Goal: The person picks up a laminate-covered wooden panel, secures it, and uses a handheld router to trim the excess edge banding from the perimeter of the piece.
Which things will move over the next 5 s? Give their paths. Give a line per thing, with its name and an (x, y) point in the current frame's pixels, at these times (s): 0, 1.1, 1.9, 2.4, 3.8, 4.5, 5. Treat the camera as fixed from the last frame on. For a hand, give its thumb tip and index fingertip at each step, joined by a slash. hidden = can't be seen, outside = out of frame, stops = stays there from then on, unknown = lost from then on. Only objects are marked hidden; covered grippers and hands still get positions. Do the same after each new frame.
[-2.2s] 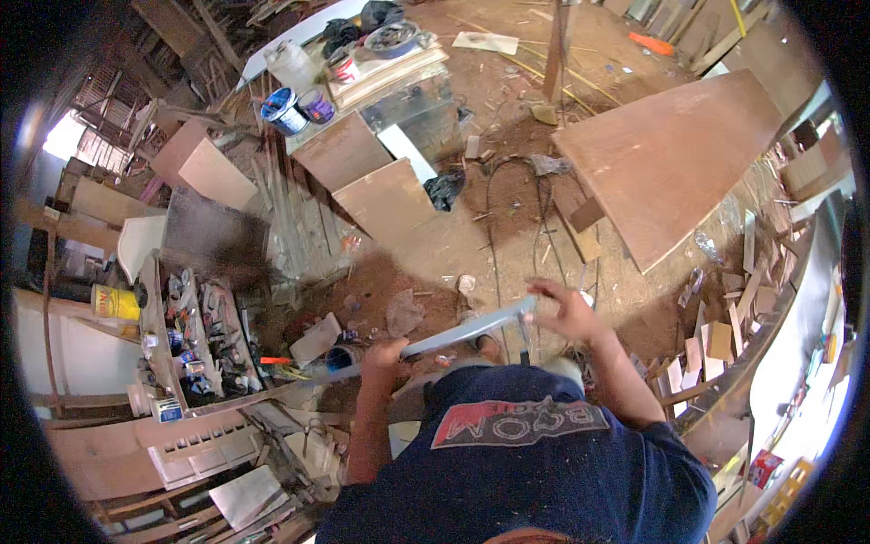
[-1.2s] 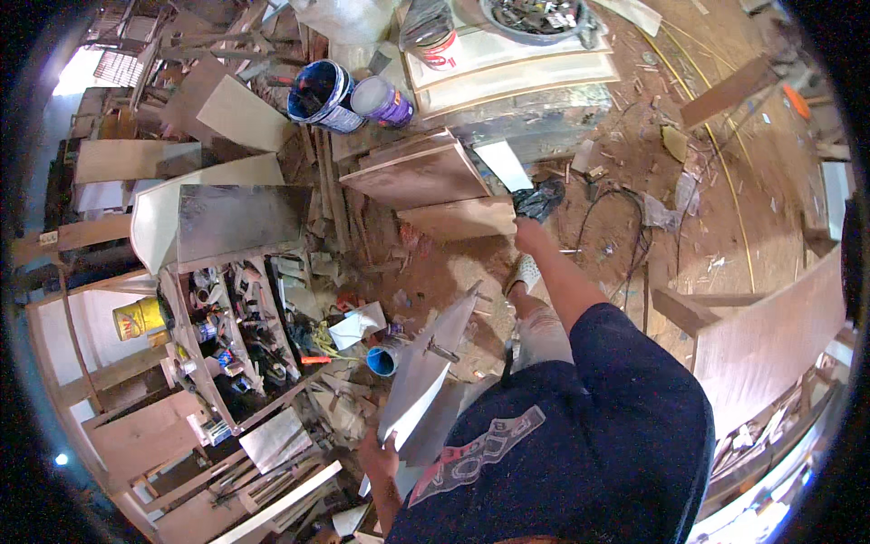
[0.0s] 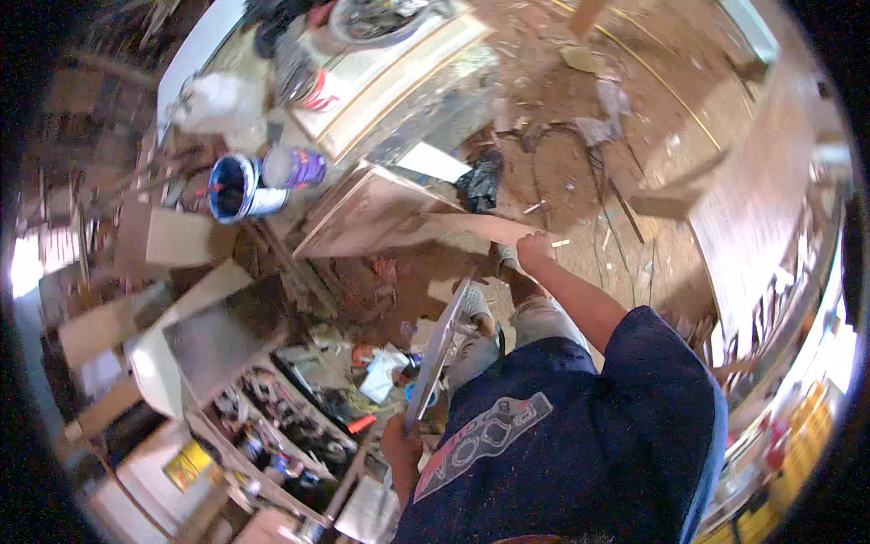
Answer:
grey laminate-covered wooden panel: (438, 354) (493, 360) (600, 361) (628, 350) (640, 354) (634, 338) (635, 337)
small square plywood board: (483, 227) (597, 271) (593, 282) stops
handheld trim router with guide fence: hidden hidden hidden hidden (719, 504) (727, 478) (723, 484)
left hand: (416, 425)/(409, 422) (429, 400)/(421, 395) (574, 360)/(574, 352) (622, 344)/(625, 337) (649, 344)/(656, 336) (640, 337)/(636, 333) (633, 345)/(638, 325)
right hand: (523, 251)/(525, 250) (617, 345)/(617, 345) (518, 432)/(516, 436) (474, 440)/(472, 439) (631, 475)/(628, 471) (709, 475)/(716, 483) (703, 480)/(705, 488)

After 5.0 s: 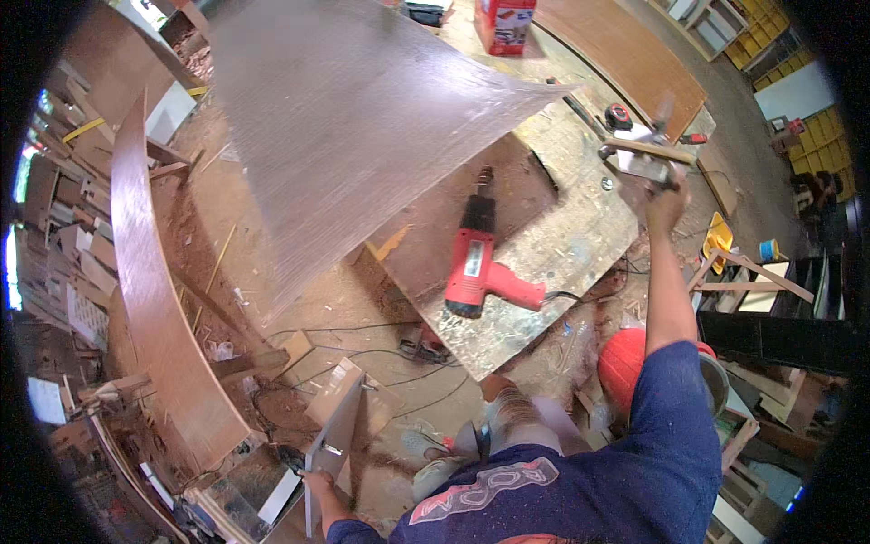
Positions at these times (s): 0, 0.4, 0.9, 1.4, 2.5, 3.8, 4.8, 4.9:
grey laminate-covered wooden panel: (333, 443) (326, 455) (329, 450) (338, 457) hidden hidden (342, 461) (340, 461)
handheld trim router with guide fence: (647, 163) (615, 441) outside outside outside outside outside outside
left hand: (321, 468)/(298, 471) (311, 459)/(307, 463) (332, 461)/(323, 456) (347, 473)/(336, 464) outside outside (349, 490)/(342, 476) (345, 487)/(338, 474)
right hand: (651, 184)/(672, 170) (606, 384)/(645, 372) (412, 510)/(431, 497) (372, 543)/(377, 537) outside outside/(330, 538) (379, 536)/(386, 527) (386, 532)/(395, 524)

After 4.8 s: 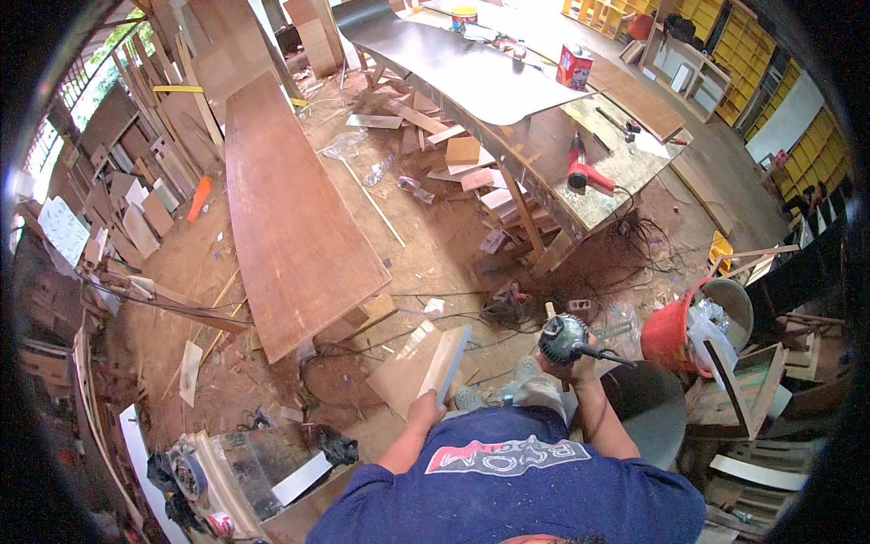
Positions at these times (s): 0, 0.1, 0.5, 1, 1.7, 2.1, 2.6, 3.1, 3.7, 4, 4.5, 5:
grey laminate-covered wooden panel: (446, 370) (442, 370) (421, 377) (412, 385) (400, 403) (391, 411) (391, 413) (390, 418) (391, 416) stops
handheld trim router with guide fence: (563, 340) (568, 344) (570, 358) (511, 454) (423, 503) (373, 502) (353, 502) (343, 500) (345, 497) (350, 493) (353, 487) (366, 470)
left hand: (445, 408)/(437, 396) (440, 405)/(433, 393) (413, 415)/(403, 401) (390, 427)/(385, 416) (383, 420)/(382, 405) (387, 421)/(391, 405) (387, 426)/(391, 412) (374, 442)/(382, 427) (376, 444)/(383, 428) (377, 444)/(384, 427) (377, 443)/(385, 428) (374, 444)/(386, 436)
right hand: (538, 357)/(550, 332) (540, 360)/(553, 337) (552, 359)/(552, 350) (496, 445)/(507, 431) (423, 486)/(427, 478) (370, 486)/(382, 477) (354, 487)/(367, 480) (351, 486)/(361, 479) (356, 482)/(361, 476) (361, 478)/(366, 472) (363, 470)/(368, 465) (373, 451)/(381, 446)

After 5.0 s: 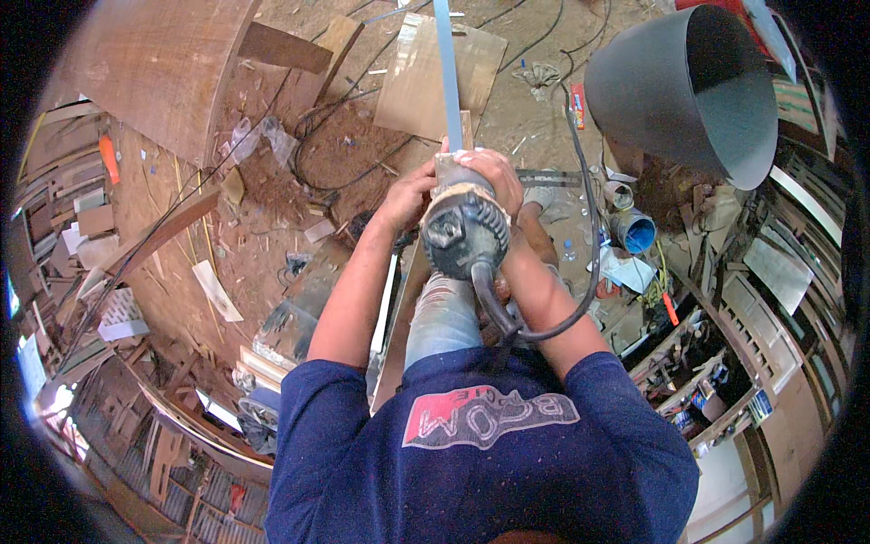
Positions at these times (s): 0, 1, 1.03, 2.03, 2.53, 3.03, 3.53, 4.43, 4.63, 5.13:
grey laminate-covered wooden panel: (450, 106) (453, 85) (454, 84) outside outside (446, 50) (446, 42) (439, 8) outside outside
handheld trim router with guide fence: (465, 224) (479, 168) (478, 164) (465, 29) (439, 9) outside outside outside outside outside
left hand: (443, 176)/(452, 154) (473, 229)/(474, 204) (475, 229)/(473, 204) (490, 122)/(470, 91) (467, 110)/(462, 112) (472, 134)/(448, 107) (477, 139)/(452, 110) (453, 39)/(428, 40) outside outside
right hand: (457, 178)/(468, 161) (465, 129)/(475, 111) (465, 125)/(474, 108) (454, 36)/(470, 15) (440, 4)/outside outside outside outside outside outside

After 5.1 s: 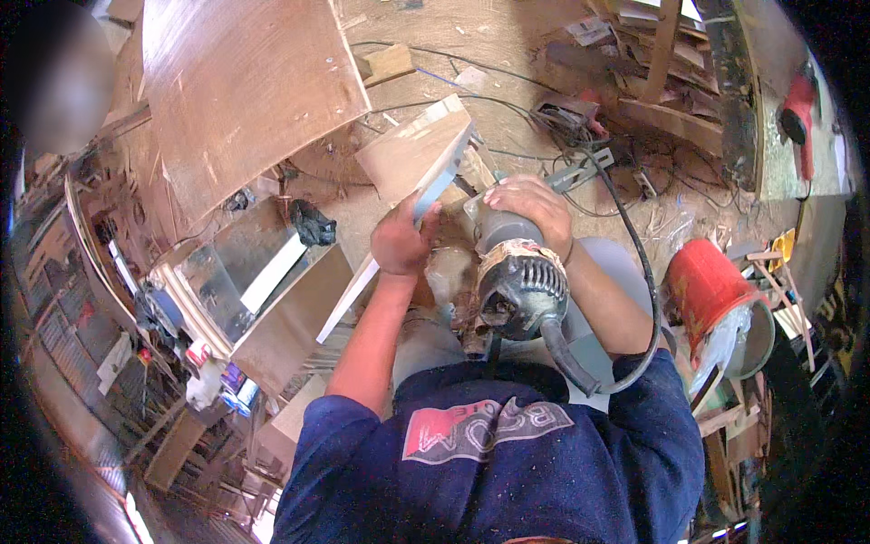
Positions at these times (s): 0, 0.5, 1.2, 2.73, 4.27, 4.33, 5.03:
grey laminate-covered wooden panel: (415, 197) (388, 233) (383, 245) (384, 246) (405, 228) (399, 231) (416, 243)
handheld trim router with guide fence: (518, 272) (500, 264) (492, 253) (490, 256) (593, 277) (603, 279) (663, 261)
left hand: (435, 204)/(417, 193) (452, 216)/(432, 201) (460, 229)/(446, 208) (455, 226)/(441, 204) (455, 199)/(449, 185) (445, 205)/(437, 192) (386, 288)/(387, 274)
right hand: (498, 237)/(498, 203) (476, 230)/(468, 195) (467, 219)/(454, 183) (465, 223)/(449, 182) (555, 255)/(572, 226) (555, 262)/(579, 230) (614, 277)/(649, 241)

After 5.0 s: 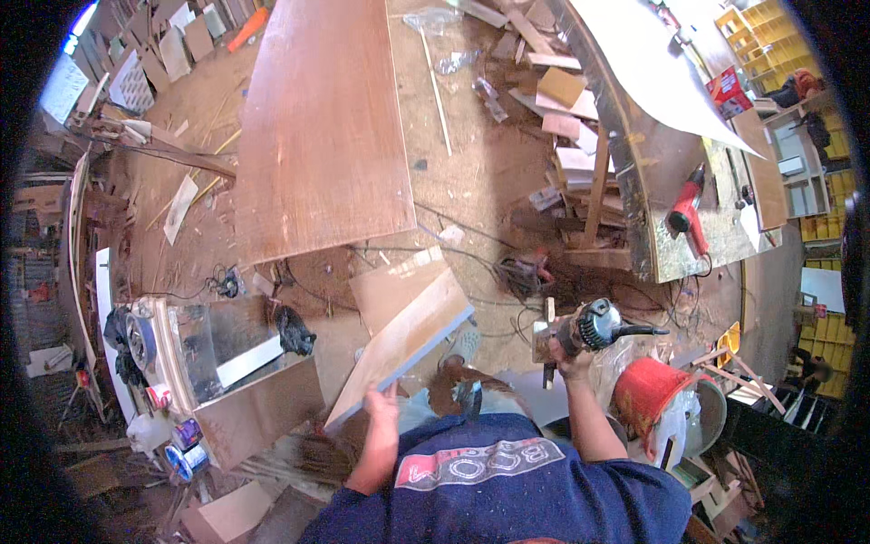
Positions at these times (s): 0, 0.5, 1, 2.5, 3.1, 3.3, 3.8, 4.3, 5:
grey laminate-covered wooden panel: (401, 348) (373, 357) (345, 354) (386, 331) (381, 344) (382, 342) (384, 345) (387, 345) (391, 343)
handheld trim router with guide fence: (585, 328) (584, 339) (560, 404) (408, 479) (318, 440) (314, 440) (312, 436) (320, 434) (336, 422)
left hand: (371, 380)/(373, 370) (355, 370)/(349, 365) (341, 361)/(328, 349) (379, 351)/(379, 326) (351, 375)/(361, 354) (345, 376)/(359, 359) (349, 382)/(361, 368) (349, 383)/(362, 367) (350, 384)/(356, 377)
right hand: (552, 344)/(574, 318) (561, 353)/(565, 333) (548, 408)/(545, 391) (382, 461)/(408, 459) (328, 423)/(336, 420) (328, 423)/(333, 419) (329, 418)/(335, 416) (335, 414)/(343, 412) (339, 413)/(353, 410)

